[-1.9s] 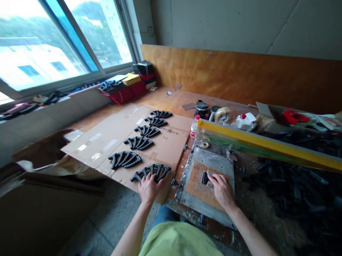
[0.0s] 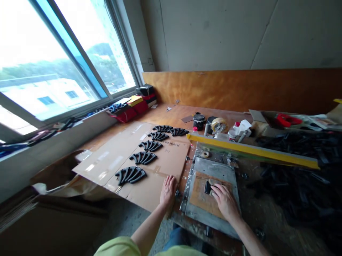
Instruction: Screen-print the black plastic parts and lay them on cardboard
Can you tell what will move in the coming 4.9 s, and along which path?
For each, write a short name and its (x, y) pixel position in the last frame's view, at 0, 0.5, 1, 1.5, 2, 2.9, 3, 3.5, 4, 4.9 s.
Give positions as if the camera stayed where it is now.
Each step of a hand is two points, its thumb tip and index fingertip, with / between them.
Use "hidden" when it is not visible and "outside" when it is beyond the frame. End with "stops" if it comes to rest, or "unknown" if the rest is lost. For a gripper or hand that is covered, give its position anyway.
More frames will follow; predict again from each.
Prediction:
yellow-edged printing screen frame: (246, 151) (246, 151) (224, 181) (211, 187) (213, 188) (231, 149) (227, 147) (227, 147) (227, 147) (217, 187)
ink-covered squeegee: (224, 150) (224, 150) (224, 150) (211, 173) (213, 187) hidden hidden hidden hidden (217, 160)
black plastic handle part: (208, 188) (208, 189) hidden hidden hidden (212, 188) (212, 188) (188, 181) (171, 175) (174, 175)
black plastic handle part: hidden hidden hidden hidden hidden hidden hidden (245, 175) (255, 201) hidden
left hand: (175, 185)/(176, 179) (175, 162)/(175, 158) (188, 158)/(194, 164) (191, 183)/(190, 175) (191, 183)/(190, 176) (187, 142)/(193, 144) (190, 153)/(194, 155) unknown
right hand: (214, 192)/(210, 187) (206, 195)/(204, 182) (257, 182)/(257, 178) (213, 180)/(213, 177) (217, 193)/(211, 193) (222, 189)/(226, 189) (219, 190)/(221, 191) (250, 180)/(242, 174) (259, 203)/(255, 200) (247, 180)/(241, 174)

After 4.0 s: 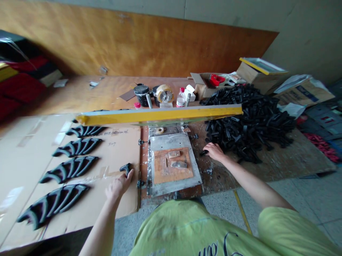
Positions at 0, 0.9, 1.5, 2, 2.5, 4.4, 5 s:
yellow-edged printing screen frame: (163, 118) (174, 160) (170, 160) (170, 160) (175, 128) (174, 162) (173, 157)
ink-covered squeegee: hidden (167, 134) (171, 170) (169, 163) (161, 116) (161, 116) (171, 173)
black plastic handle part: (127, 169) (114, 181) stops
black plastic handle part: (205, 151) hidden hidden hidden (106, 185) stops
left hand: (133, 171)/(128, 181) (136, 160)/(144, 158) (150, 169)/(149, 162) (149, 169)/(148, 162) (116, 130)/(134, 130) (138, 165)/(145, 161) (150, 171)/(149, 165)
right hand: (207, 151)/(205, 151) (197, 140)/(192, 137) (179, 167)/(173, 169) (173, 164)/(168, 162) (189, 141)/(192, 144) unknown

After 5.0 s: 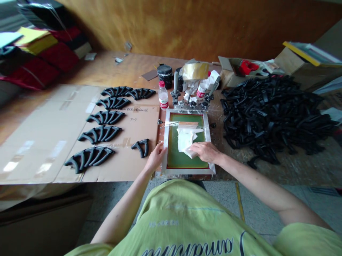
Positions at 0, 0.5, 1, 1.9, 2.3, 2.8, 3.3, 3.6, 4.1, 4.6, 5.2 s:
yellow-edged printing screen frame: (189, 141) (189, 142) (206, 103) (217, 91) (217, 91) (194, 141) (188, 141) (188, 141) (190, 143) (207, 94) (215, 88)
ink-covered squeegee: (192, 150) (189, 135) hidden hidden hidden (190, 115) (188, 142) (189, 141) (191, 122) hidden hidden
black plastic handle part: hidden hidden (188, 143) (128, 152) (129, 151) stops
black plastic handle part: hidden hidden hidden hidden (191, 142) hidden hidden hidden hidden (188, 142) (125, 158)
left hand: (167, 148)/(165, 143) (166, 147)/(164, 141) (151, 99)/(161, 102) (136, 150)/(137, 157) (144, 127)/(146, 132) (158, 132)/(165, 133) (166, 148)/(164, 141) (167, 148)/(165, 142) (165, 142)/(164, 137) (157, 108)/(166, 109) (136, 155)/(138, 159)
right hand: (195, 149)/(190, 151) (187, 140)/(184, 134) (204, 132)/(206, 133) (226, 144)/(227, 145) (197, 142)/(194, 140) (210, 130)/(206, 127) (191, 143)/(189, 144) (193, 145)/(189, 146) (195, 120)/(195, 108) (193, 143)/(196, 143) (237, 136)/(232, 134)

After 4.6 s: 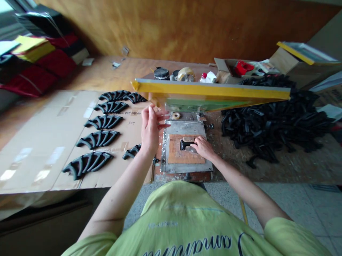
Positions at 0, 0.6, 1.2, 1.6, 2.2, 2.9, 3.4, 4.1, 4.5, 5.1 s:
yellow-edged printing screen frame: (203, 96) (211, 90) (211, 90) (211, 90) (194, 140) (185, 144) (185, 144) (207, 95) stops
ink-covered squeegee: hidden hidden hidden hidden (189, 115) (185, 152) (188, 146) hidden hidden hidden
black plastic handle part: (186, 144) (124, 162) (125, 157) (123, 162) stops
black plastic handle part: hidden hidden (237, 141) (221, 134) hidden hidden hidden (186, 145) (168, 153) (121, 170)
left hand: (153, 112)/(163, 113) (134, 159)/(136, 163) (137, 154)/(136, 166) (144, 139)/(147, 145) (151, 131)/(161, 133) (165, 150)/(163, 146) (164, 150)/(163, 145) (147, 103)/(159, 105) (171, 154)/(174, 159) (129, 166)/(132, 171)
right hand: (192, 145)/(194, 145) (235, 136)/(230, 135) (243, 141)/(238, 137) (223, 138)/(220, 132) (206, 137)/(201, 135) (191, 150)/(187, 152) (186, 147)/(184, 144) (193, 145)/(196, 145) (179, 154)/(179, 154) (232, 145)/(231, 145)

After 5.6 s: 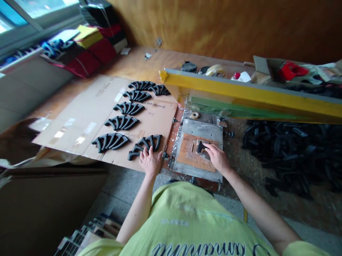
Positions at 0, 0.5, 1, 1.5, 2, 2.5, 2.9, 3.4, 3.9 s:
yellow-edged printing screen frame: (246, 100) (246, 100) (246, 100) (246, 100) (234, 109) (200, 148) (199, 147) (200, 148) (231, 110)
ink-covered squeegee: hidden (216, 93) (216, 93) (216, 93) (210, 114) (205, 132) (198, 159) (202, 145) hidden
black plastic handle part: (159, 142) (157, 140) (168, 102) (166, 99) (166, 103) stops
black plastic handle part: (152, 142) (152, 140) (164, 101) (162, 99) (161, 102) stops
black plastic handle part: (147, 144) (145, 141) (158, 99) (157, 97) (157, 101) stops
black plastic handle part: (140, 147) (137, 144) (151, 99) (151, 97) (152, 101) stops
black plastic handle part: (134, 154) (132, 152) (145, 102) (146, 100) (147, 103) stops
left hand: (160, 152)/(151, 147) (158, 146)/(150, 144) (166, 109)/(161, 105) (167, 106)/(163, 101) (170, 97)/(180, 110) (179, 145)/(175, 135) (179, 144)/(177, 139) (178, 144)/(176, 137) (167, 96)/(180, 103)
right hand: (207, 149)/(202, 145) (204, 150)/(196, 146) (203, 150)/(196, 144) (201, 151)/(194, 143) (199, 161)/(194, 154) (206, 134)/(210, 123) (203, 157)/(199, 158) (199, 147)/(197, 141) (215, 144)/(218, 145)

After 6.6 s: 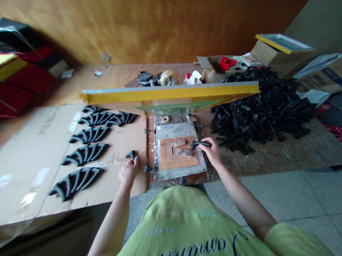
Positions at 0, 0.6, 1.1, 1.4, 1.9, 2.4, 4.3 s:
yellow-edged printing screen frame: (174, 98) (174, 98) (180, 97) (181, 125) (179, 148) (179, 147) (194, 91)
ink-covered squeegee: hidden hidden hidden (171, 109) (172, 136) (173, 161) hidden
black plastic handle part: (199, 144) (175, 148) (174, 150) (175, 149) hidden hidden (124, 161)
right hand: (200, 144)/(202, 142) (180, 149)/(176, 149) (174, 158)/(169, 148) (177, 151)/(177, 142) (179, 135)/(177, 127) (184, 156)/(182, 158) (223, 140)/(221, 140)

